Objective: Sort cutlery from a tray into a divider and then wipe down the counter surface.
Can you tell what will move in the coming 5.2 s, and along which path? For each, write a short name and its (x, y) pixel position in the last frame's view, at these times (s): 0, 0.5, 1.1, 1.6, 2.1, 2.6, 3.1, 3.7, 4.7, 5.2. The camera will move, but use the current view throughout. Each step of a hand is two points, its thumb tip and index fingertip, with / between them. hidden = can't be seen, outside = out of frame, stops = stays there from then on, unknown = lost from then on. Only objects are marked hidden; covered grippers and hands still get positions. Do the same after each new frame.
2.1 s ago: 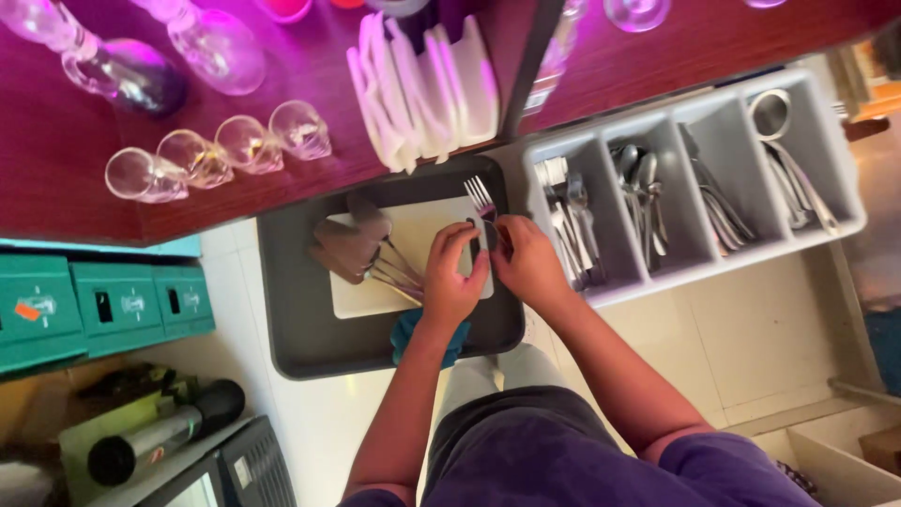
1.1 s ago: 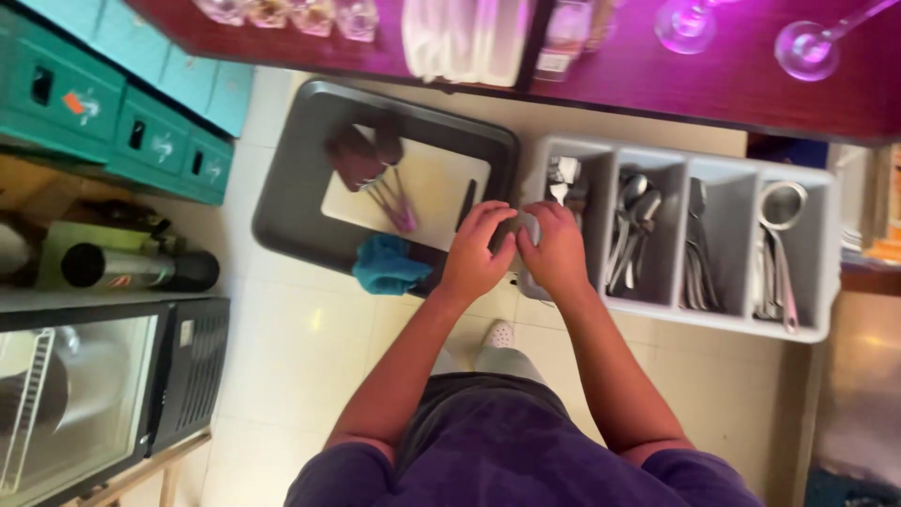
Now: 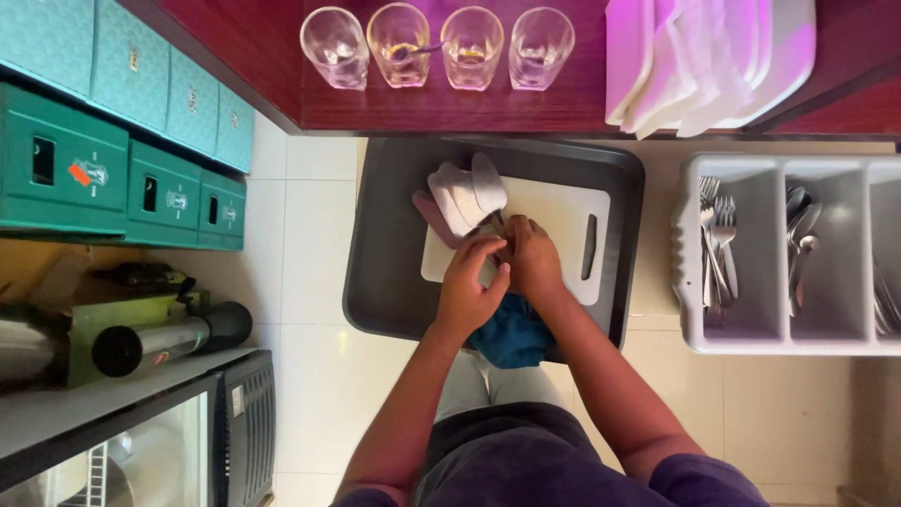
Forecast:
metal cake server: (491, 197) (536, 212) (816, 241) (893, 232) (890, 223) hidden hidden hidden hidden hidden
bunch of metal cake servers: (459, 208) (459, 208) (459, 208) (459, 208) (459, 208) (459, 208) (459, 208) (435, 202) (588, 215) (783, 234)
left hand: (504, 265)/(501, 242) (539, 280)/(541, 255) (820, 305)/(838, 276) outside outside (743, 305)/(738, 265) (481, 263)/(466, 236) (453, 238)/(442, 229) (591, 276)/(585, 264) (779, 295)/(775, 282)
right hand: (500, 242)/(509, 231) (550, 260)/(554, 237) (832, 295)/(842, 275) outside outside (782, 272)/(788, 252) (491, 250)/(492, 230) (460, 231)/(456, 217) (595, 269)/(593, 259) (799, 294)/(789, 283)

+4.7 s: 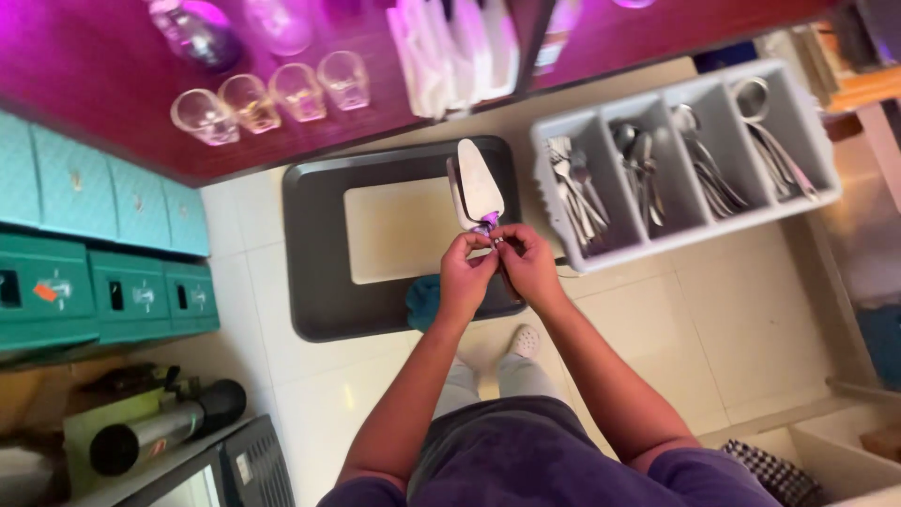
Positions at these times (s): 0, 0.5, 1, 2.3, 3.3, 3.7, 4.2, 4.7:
bunch of metal cake servers: (480, 201) (636, 172) (723, 128) (764, 123) (755, 132) stops
left hand: (496, 250)/(489, 242) (650, 221)/(643, 212) (736, 179)/(730, 172) (820, 139)/(802, 126) (706, 183)/(695, 161) (700, 200)/(694, 176) (759, 203)/(751, 178) (683, 221)/(674, 226)
right hand: (499, 244)/(495, 236) (663, 215)/(652, 209) (757, 169)/(749, 159) (812, 140)/(807, 122) (701, 181)/(702, 160) (698, 195)/(702, 175) (772, 200)/(779, 176) (773, 207)/(769, 199)

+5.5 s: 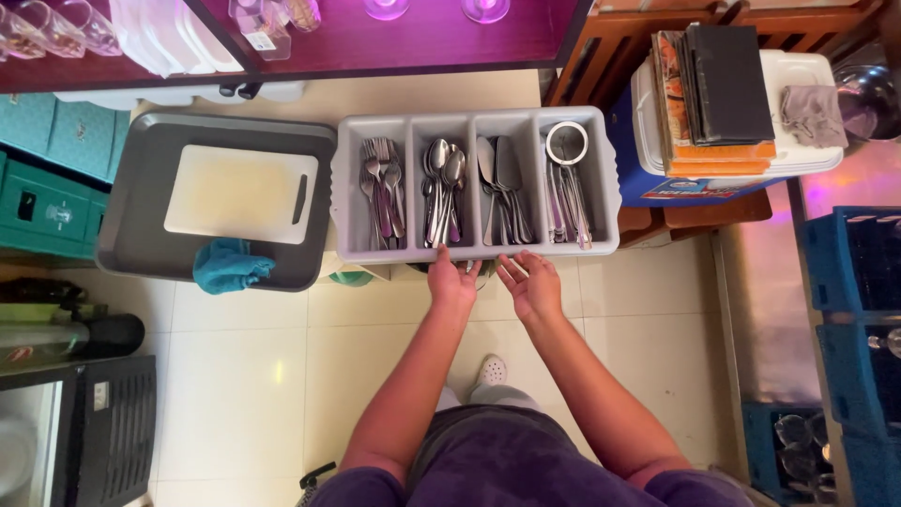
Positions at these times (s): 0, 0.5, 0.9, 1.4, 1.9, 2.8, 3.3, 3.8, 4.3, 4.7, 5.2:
grey cutlery divider: (476, 184) (475, 190) (474, 170) (471, 148) (468, 123) (462, 125) (472, 128) (463, 114) (469, 107) (467, 100) (467, 100)
left hand: (441, 245)/(445, 243) (442, 252)/(432, 249) (442, 231)/(435, 230) (438, 207)/(433, 209) (437, 177)/(431, 181) (429, 148)/(425, 151) (435, 143)/(434, 143) (434, 148)/(427, 129) (445, 143)/(438, 115) (446, 147)/(439, 121) (448, 195)/(436, 155)
right hand: (528, 254)/(527, 253) (531, 252)/(530, 248) (529, 231)/(531, 231) (526, 205)/(525, 207) (523, 171)/(521, 174) (510, 142)/(511, 145) (519, 132)/(514, 137) (485, 146)/(492, 124) (493, 143)/(512, 110) (499, 154)/(506, 128) (493, 187)/(499, 158)

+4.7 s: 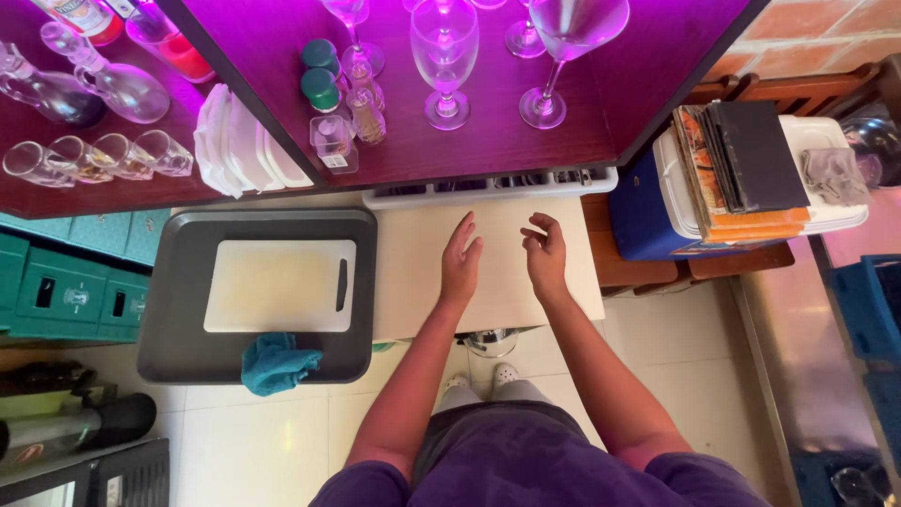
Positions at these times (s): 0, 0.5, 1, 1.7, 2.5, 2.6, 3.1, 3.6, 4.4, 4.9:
teal cloth: (277, 363) (277, 363) (277, 363) (277, 363) (277, 363) (277, 363) (277, 363) (261, 362) (436, 363) (456, 362)
left hand: (480, 241)/(470, 215) (498, 303)/(483, 262) (480, 351)/(466, 319) (310, 384)/(302, 364) (231, 364)/(221, 352) (237, 362)/(227, 350) (247, 359)/(236, 347) (228, 365)/(217, 347) (395, 357)/(392, 344) (429, 362)/(435, 340)
right hand: (529, 241)/(534, 217) (535, 284)/(540, 258) (514, 331)/(512, 308) (367, 367)/(367, 349) (316, 367)/(305, 341) (322, 363)/(308, 337) (324, 359)/(316, 333) (293, 379)/(280, 358) (454, 370)/(466, 359) (498, 332)/(501, 329)

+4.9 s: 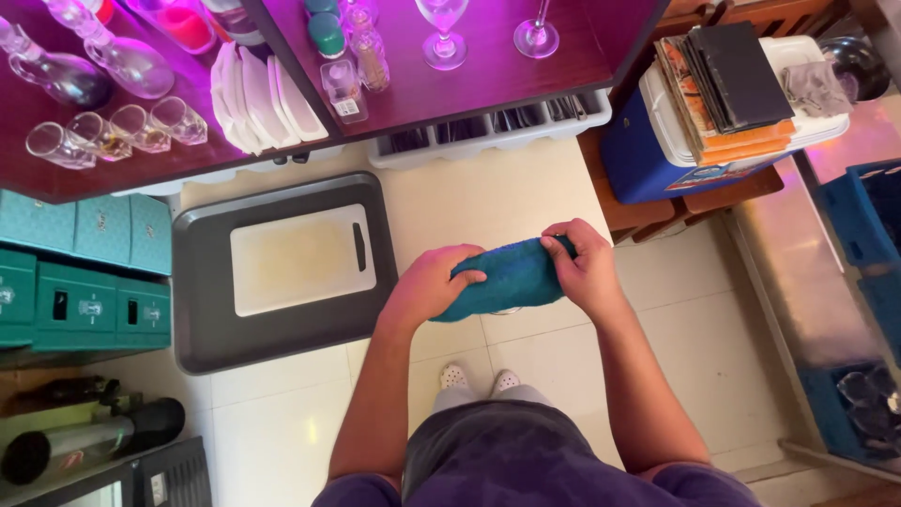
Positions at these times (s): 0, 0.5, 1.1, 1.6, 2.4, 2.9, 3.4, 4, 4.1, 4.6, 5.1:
teal cloth: (505, 277) (544, 251) (553, 241) (540, 238) (536, 235) (539, 231) (498, 252) (490, 236) (503, 231) (517, 246) (459, 258)
left hand: (484, 275)/(485, 256) (504, 231)/(512, 203) (579, 229)/(567, 205) (546, 242)/(535, 224) (535, 237)/(519, 210) (549, 231)/(532, 202) (496, 263)/(477, 233) (489, 245)/(469, 216) (501, 239)/(483, 211) (510, 265)/(496, 232) (452, 271)/(430, 244)
right hand: (545, 238)/(547, 235) (592, 208)/(595, 194) (587, 224)/(594, 190) (564, 235)/(567, 219) (542, 237)/(553, 207) (554, 232)/(568, 204) (502, 258)/(515, 228) (495, 239)/(505, 211) (509, 233)/(518, 204) (519, 251)/(534, 221) (456, 267)/(469, 238)

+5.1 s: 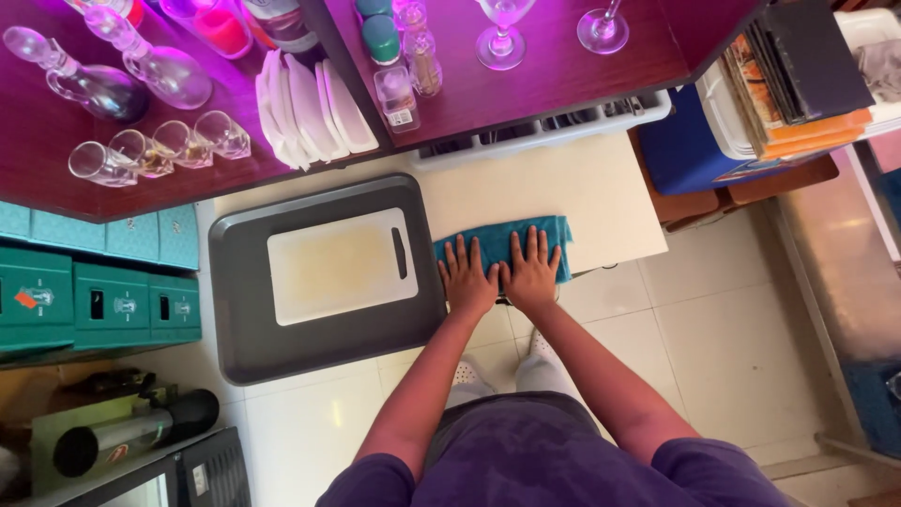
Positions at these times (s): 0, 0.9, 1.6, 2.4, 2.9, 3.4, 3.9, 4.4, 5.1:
teal cloth: (501, 252) (575, 217) (507, 252) (561, 210) (535, 265) (500, 243) (583, 203) (568, 252) (518, 232)
left hand: (496, 266)/(473, 237) (569, 232)/(556, 202) (500, 269)/(485, 239) (558, 229)/(543, 197) (525, 293)/(508, 257) (498, 254)/(471, 229) (579, 214)/(560, 185) (562, 271)/(542, 240) (515, 247)/(488, 221)
right hand: (501, 262)/(516, 231) (578, 226)/(595, 194) (507, 261)/(522, 232) (562, 219)/(579, 188) (534, 275)/(552, 244) (504, 251)/(516, 219) (589, 212)/(605, 180) (569, 261)/(586, 230) (524, 242)/(535, 207)

